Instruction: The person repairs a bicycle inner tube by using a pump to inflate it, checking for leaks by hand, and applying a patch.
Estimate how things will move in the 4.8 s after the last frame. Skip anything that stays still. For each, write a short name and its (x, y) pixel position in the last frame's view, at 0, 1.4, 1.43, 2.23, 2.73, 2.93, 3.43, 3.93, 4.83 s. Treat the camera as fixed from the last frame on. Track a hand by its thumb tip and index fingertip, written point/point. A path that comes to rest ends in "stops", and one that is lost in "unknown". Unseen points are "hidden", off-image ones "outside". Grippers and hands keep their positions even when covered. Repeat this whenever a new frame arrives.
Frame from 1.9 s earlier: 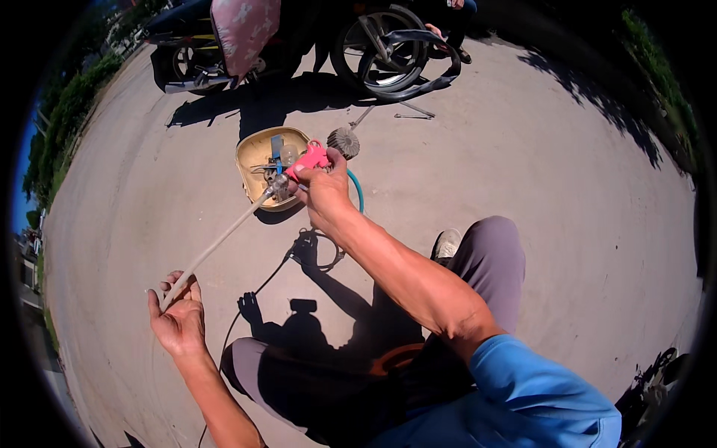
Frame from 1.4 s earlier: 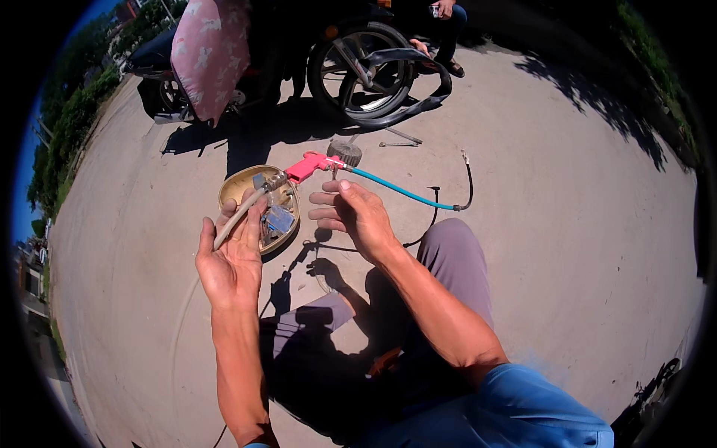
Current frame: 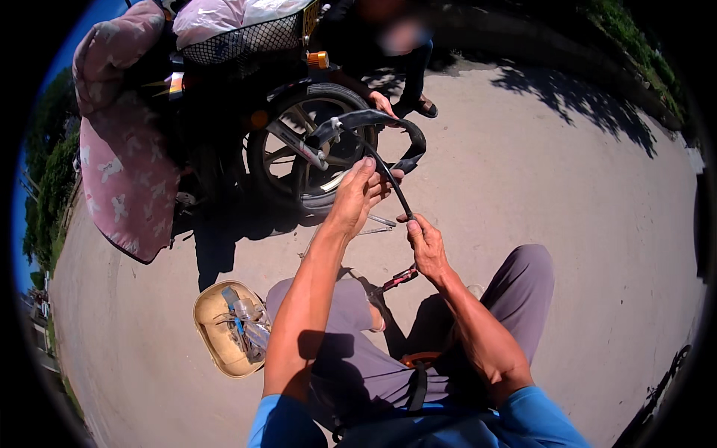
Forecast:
pink air inflator gun with hose: (400, 278) (370, 220) (370, 221) (378, 211) (376, 203) (377, 204) (373, 215) (381, 287) (344, 278)
black rubber inner tube: (406, 129) (374, 135) (373, 133) (373, 146) (373, 147) (375, 145) (377, 128) (380, 141) (349, 143)
left hand: (369, 159)/(383, 166) (353, 141)/(360, 145) (355, 141)/(362, 144) (380, 142)/(375, 145) (345, 135)/(376, 143) (350, 135)/(379, 139) (366, 140)/(377, 144) (382, 289)/(376, 295) (351, 299)/(350, 305)
right hand: (409, 223)/(401, 223) (385, 134)/(388, 146) (385, 132)/(387, 144) (374, 135)/(374, 141) (375, 129)/(373, 138) (376, 127)/(375, 139) (374, 116)/(377, 133) (380, 125)/(390, 135) (356, 136)/(362, 127)

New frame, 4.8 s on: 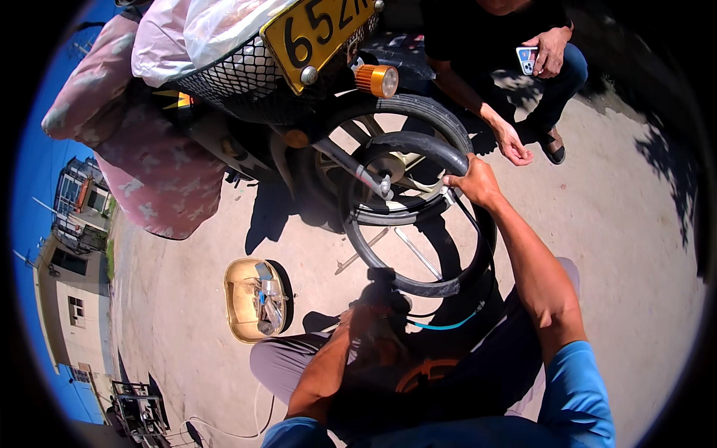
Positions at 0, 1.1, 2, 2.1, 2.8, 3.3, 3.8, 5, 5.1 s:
pink air inflator gun with hose: (375, 317) (375, 318) (381, 313) (382, 313) (380, 316) (381, 319) (381, 319) (413, 318) (412, 319)
black rubber inner tube: (454, 159) (457, 155) (468, 160) (470, 160) (471, 162) (467, 164) (467, 162) (444, 157) (439, 158)
left hand: (368, 341)/(367, 344) (381, 327)/(380, 325) (382, 321)/(373, 316) (383, 319)/(373, 314) (392, 316)/(386, 310) (390, 326)/(388, 322) (390, 323)/(384, 313) (451, 218)/(454, 218) (448, 214)/(454, 218)
right hand: (447, 180)/(462, 166) (453, 175)/(468, 149) (460, 181)/(478, 159) (460, 180)/(479, 159) (463, 183)/(480, 157) (457, 182)/(477, 159) (460, 182)/(479, 162) (452, 183)/(439, 151) (452, 180)/(442, 150)

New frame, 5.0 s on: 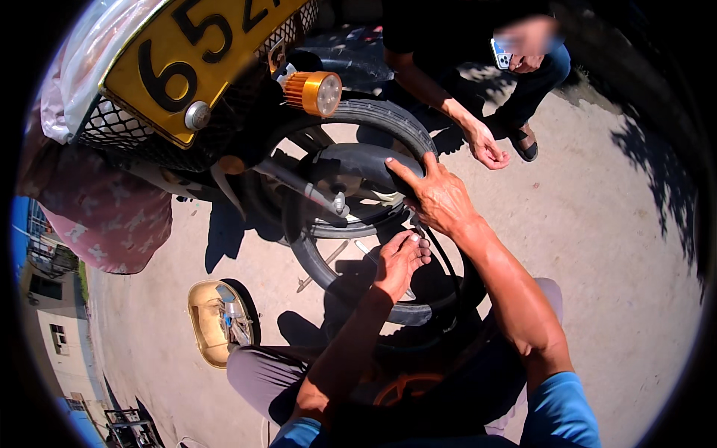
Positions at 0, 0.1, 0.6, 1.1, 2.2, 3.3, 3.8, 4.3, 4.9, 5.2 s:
pink air inflator gun with hose: (379, 345) (378, 346) (373, 351) (375, 348) (238, 401) hidden hidden hidden hidden hidden
black rubber inner tube: (403, 170) (398, 171) (397, 171) (405, 170) (445, 169) (450, 191) (459, 267) (478, 275) (508, 290) (421, 340)
left hand: (414, 236)/(417, 234) (410, 232)/(418, 234) (408, 224)/(411, 226) (385, 220)/(389, 218) outside outside/(222, 443) (433, 358)/(412, 311) (461, 364)/(475, 327) (398, 360)/(399, 326) (356, 376)/(364, 322)
right hand: (414, 198)/(397, 165) (414, 196)/(401, 162) (413, 199)/(395, 159) (416, 199)/(415, 153) (451, 204)/(468, 156) (447, 246)/(468, 231) (441, 288)/(456, 267) (499, 298)/(465, 247) (569, 200)/(539, 183) (441, 359)/(445, 314)

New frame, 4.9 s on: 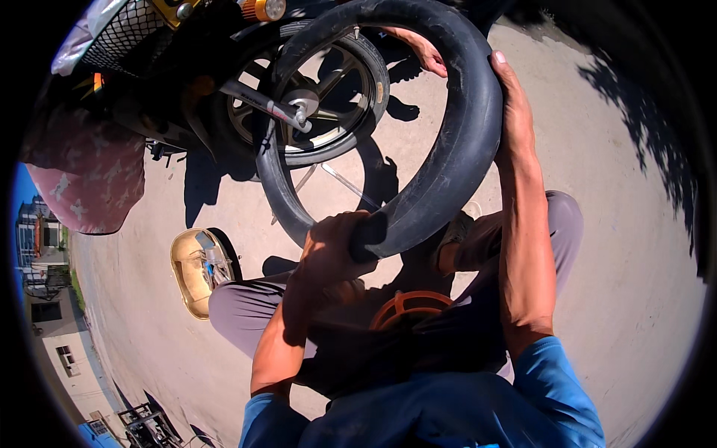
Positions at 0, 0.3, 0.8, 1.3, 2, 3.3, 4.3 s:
black rubber inner tube: (465, 151) (374, 183) (306, 127) (297, 113) (306, 120) (294, 192) (294, 188)
left hand: (371, 255)/(366, 213) (322, 256)/(325, 198) (286, 194)/(236, 152) (261, 169)/(194, 142) (204, 135)/(196, 120) (278, 157)/(234, 159) (245, 155)/(260, 151)
right hand: (499, 54)/(473, 54) (399, 200)/(377, 113) (413, 98)/(412, 7) (442, 111)/(464, 45) (467, 156)/(481, 114) (362, 253)/(359, 204) (343, 252)/(344, 216)

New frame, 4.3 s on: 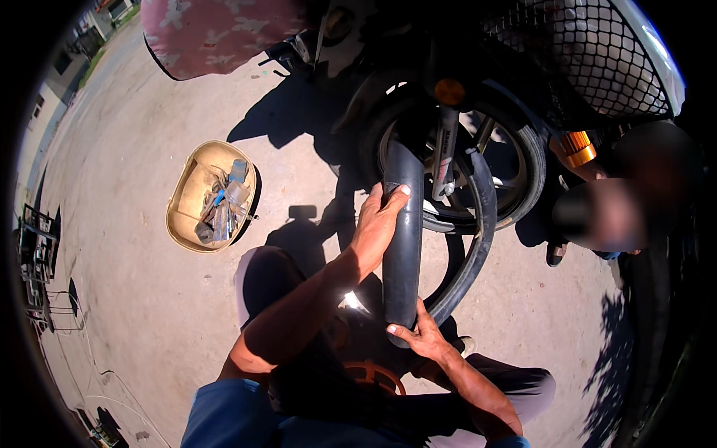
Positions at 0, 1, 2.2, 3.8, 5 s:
black rubber inner tube: (402, 246) (399, 247) (337, 260) (352, 269) (363, 246)
left hand: (404, 185)/(406, 187) (422, 189)/(384, 166) (362, 126)/(343, 108) (337, 141)/(348, 164) (367, 175)/(364, 176)
right hand: (389, 327)/(405, 294) (385, 330)/(400, 297) (451, 287)/(474, 283) (487, 233)/(493, 225) (341, 283)/(380, 240)

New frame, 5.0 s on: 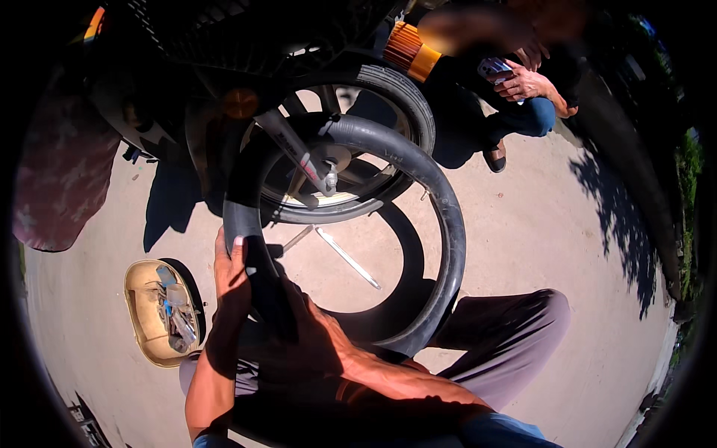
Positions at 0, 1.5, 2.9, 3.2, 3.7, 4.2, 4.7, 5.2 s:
black rubber inner tube: (274, 297) (296, 292) (271, 304) (257, 312) (249, 340) (340, 272) (366, 264) (357, 246)
left hand: (233, 233)/(240, 227) (258, 248)/(267, 220) (231, 203)/(241, 205) (224, 214)/(233, 209) (196, 287)/(215, 278) (354, 270)/(258, 237) (379, 291)/(332, 238) (360, 284)/(325, 241)
right hand: (276, 342)/(287, 280) (313, 343)/(309, 271) (405, 217)/(428, 194) (410, 204)/(424, 182) (372, 172)/(383, 143) (395, 344)/(394, 270) (413, 319)/(399, 250) (418, 307)/(402, 238)

